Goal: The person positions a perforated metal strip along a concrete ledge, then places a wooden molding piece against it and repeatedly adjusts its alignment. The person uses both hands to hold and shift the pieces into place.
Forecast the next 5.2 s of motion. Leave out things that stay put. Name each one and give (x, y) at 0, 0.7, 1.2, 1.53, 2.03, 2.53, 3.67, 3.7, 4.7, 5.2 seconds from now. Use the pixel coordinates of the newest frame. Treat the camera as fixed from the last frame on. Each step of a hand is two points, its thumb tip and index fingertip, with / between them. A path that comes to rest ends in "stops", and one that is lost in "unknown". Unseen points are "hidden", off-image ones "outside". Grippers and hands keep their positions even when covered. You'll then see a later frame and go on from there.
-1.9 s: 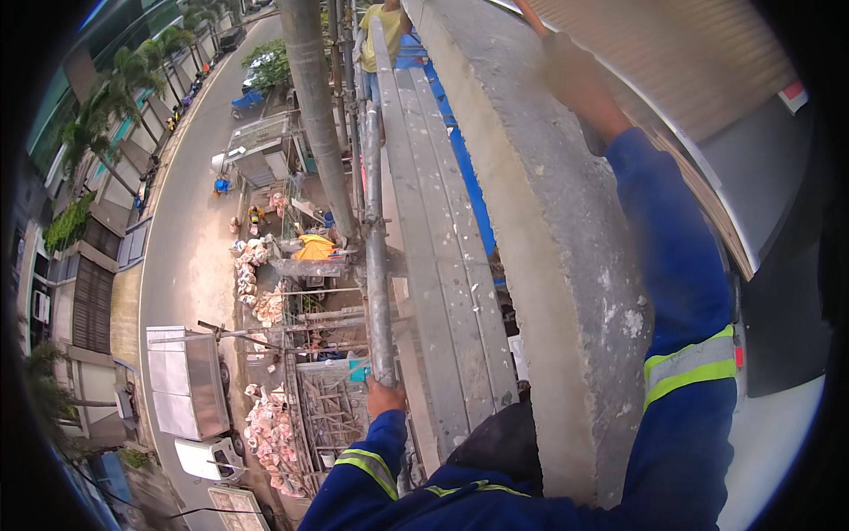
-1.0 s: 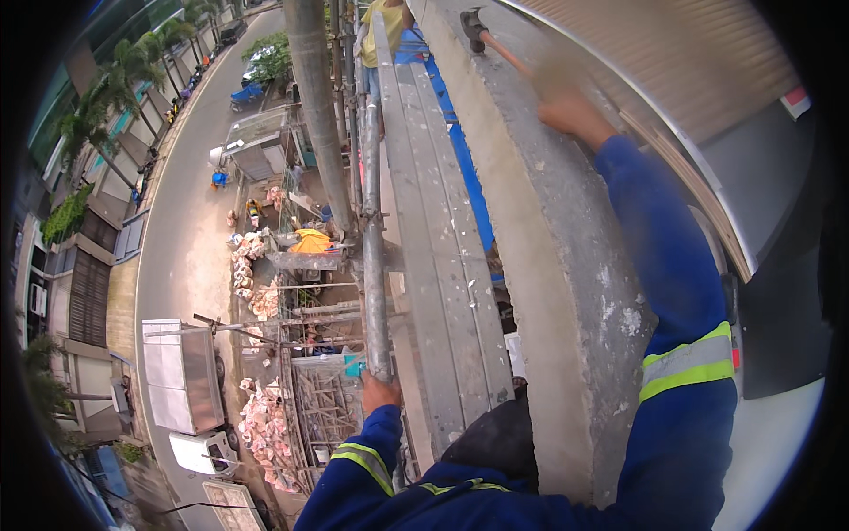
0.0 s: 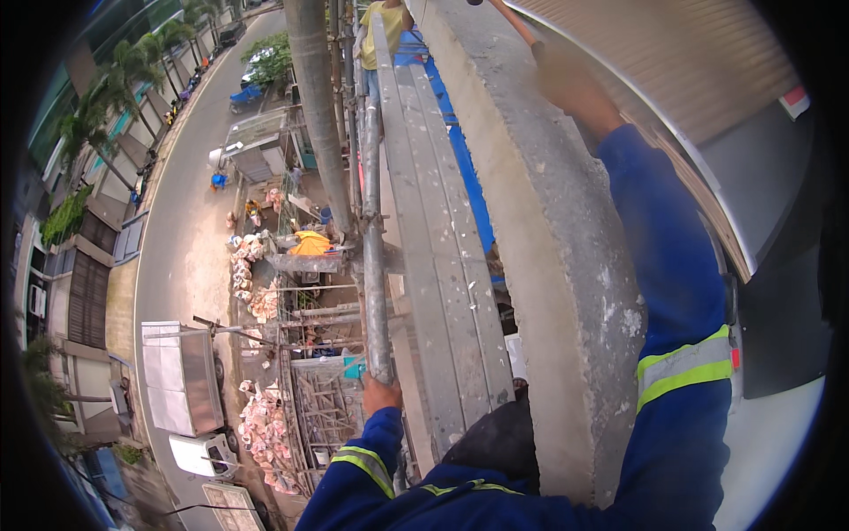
claw hammer: (523, 29) (510, 37) (516, 45) (526, 43) (513, 44) (557, 76) hidden hidden hidden hidden
right hand: (547, 79)/(545, 71) (548, 92)/(547, 87) (549, 82)/(549, 74) (562, 93)/(563, 92) (552, 92)/(547, 84) (573, 102)/(578, 96) (474, 56)/(476, 53) (472, 57)/(473, 53) (473, 71)/(491, 66) (488, 62)/(497, 66)

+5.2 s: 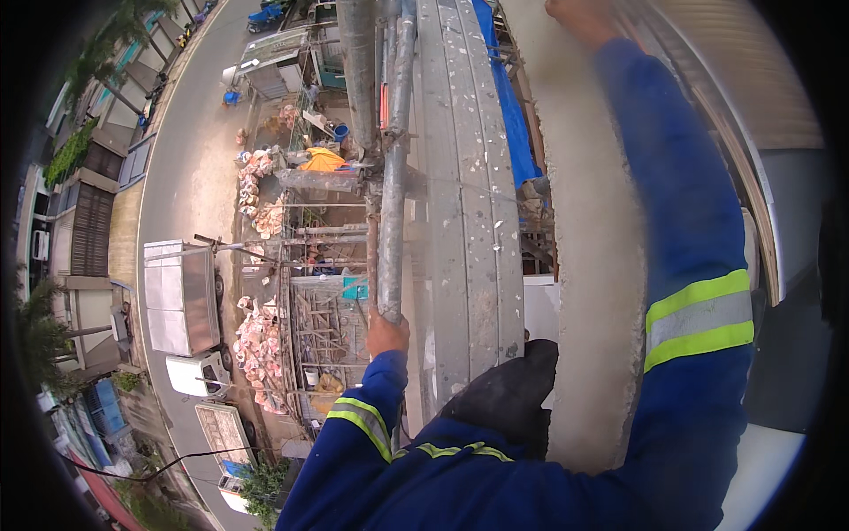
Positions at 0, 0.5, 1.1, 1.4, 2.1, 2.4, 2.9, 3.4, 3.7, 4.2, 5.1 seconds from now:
perforated metal strip: (730, 100) (730, 100) (730, 100) (730, 100) (730, 100) (730, 100) (736, 102) (762, 149) (771, 210) (663, 236) (681, 232)
left hand: (400, 318)/(375, 312) (404, 318)/(376, 310) (405, 317)/(378, 310) (398, 313)/(371, 305) (373, 280)/(339, 262) (481, 235)/(451, 183) (656, 350)/(677, 311) (672, 359)/(689, 319) (717, 340)/(709, 269) (727, 244)/(679, 162) (715, 231)/(697, 202)
right hand: outside outside (543, 24)/(569, 0) (552, 83)/(577, 47) (777, 372)/(783, 362) (774, 324)/(781, 315) (770, 237)/(770, 217) (793, 219)/(782, 223) (795, 298)/(779, 306) (681, 480)/(676, 450) (681, 491)/(679, 450)

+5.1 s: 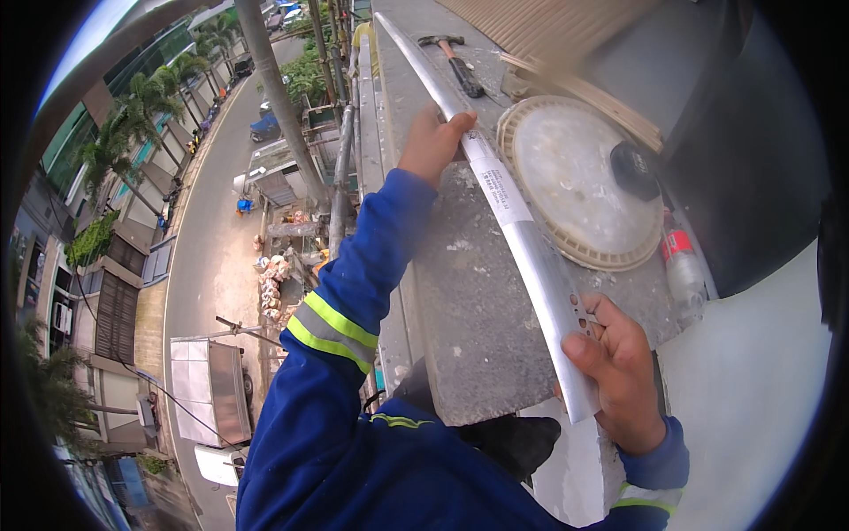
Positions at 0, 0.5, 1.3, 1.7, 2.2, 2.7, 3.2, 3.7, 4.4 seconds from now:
perforated metal strip: (471, 139) (458, 105) (395, 151) (378, 175) (384, 206) (382, 205) (385, 207) stops
left hand: (472, 115)/(465, 113) (446, 77)/(440, 79) (396, 102)/(393, 92) (388, 131)/(379, 121) (393, 159)/(388, 146) (399, 159)/(388, 144) (401, 164)/(394, 151) (401, 161)/(396, 158) (408, 155)/(394, 151)
right hand: (564, 338)/(559, 306) (521, 191)/(511, 195) (438, 295)/(446, 272) (407, 370)/(430, 301) (423, 435)/(427, 370) (431, 418)/(428, 373) (439, 417)/(430, 389) (439, 423)/(428, 397) (449, 431)/(455, 398)

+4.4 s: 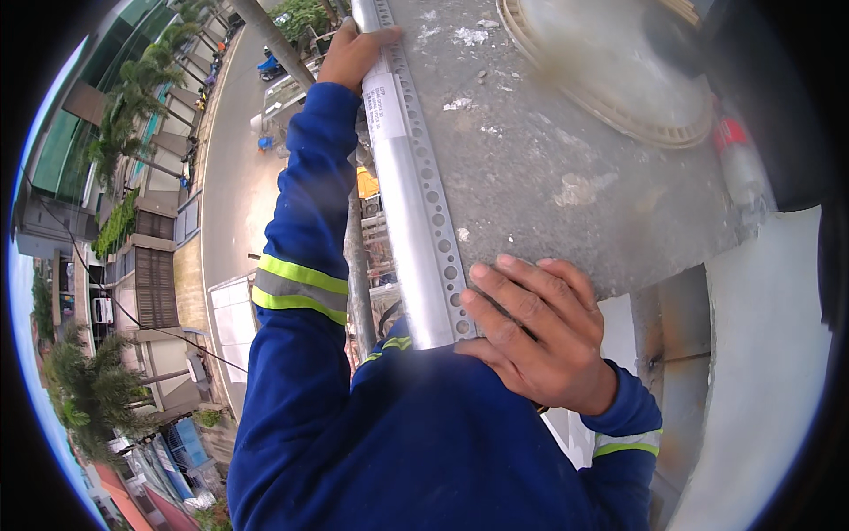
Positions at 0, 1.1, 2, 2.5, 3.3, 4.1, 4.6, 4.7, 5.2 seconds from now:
perforated metal strip: (386, 96) (380, 78) (380, 75) (377, 77) (381, 85) stops
left hand: (398, 32)/(385, 33) outside outside outside outside outside outside stops
right hand: (463, 346)/(468, 302) (453, 356)/(459, 315) (452, 344)/(449, 311) (434, 357)/(442, 296) (470, 374)/(486, 269) (468, 362)/(465, 296) (447, 368)/(460, 292) (447, 366)/(460, 290) (447, 360)/(455, 290)

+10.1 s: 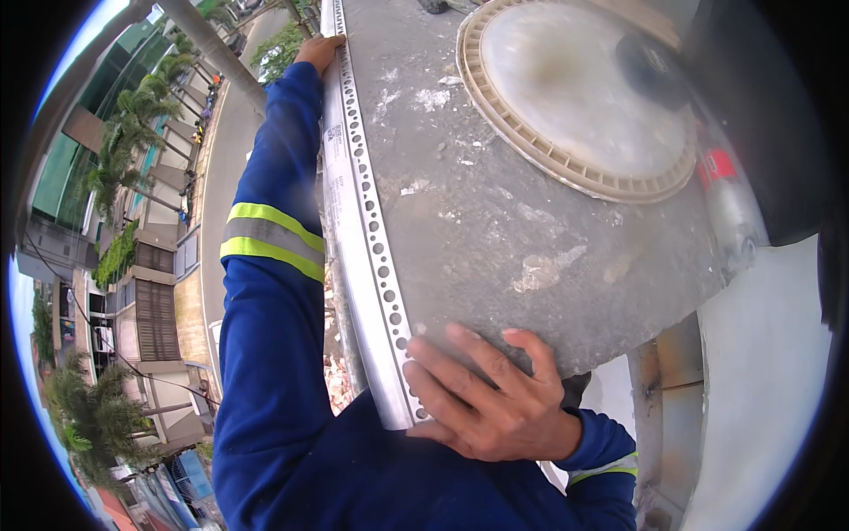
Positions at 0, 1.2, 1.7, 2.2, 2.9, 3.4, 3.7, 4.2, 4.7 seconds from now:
perforated metal strip: (346, 149) (355, 140) (391, 97) (402, 68) (396, 99) stops
wooden molding piece: (646, 16) (646, 16) (646, 16) (646, 16) outside outside (763, 255) (486, 64) (412, 38)
left hand: (336, 41)/(345, 38) (351, 28)/(333, 35) (386, 10)/(364, 15) (408, 14)/(371, 11) (386, 60)/(361, 20) outside (503, 153)/(549, 57) (413, 220)/(372, 152) (380, 193)/(358, 134)
right hand: (412, 422)/(417, 368) (423, 415)/(420, 353) (478, 378)/(473, 321) (528, 357)/(529, 284) (659, 16)/(660, 7) unknown

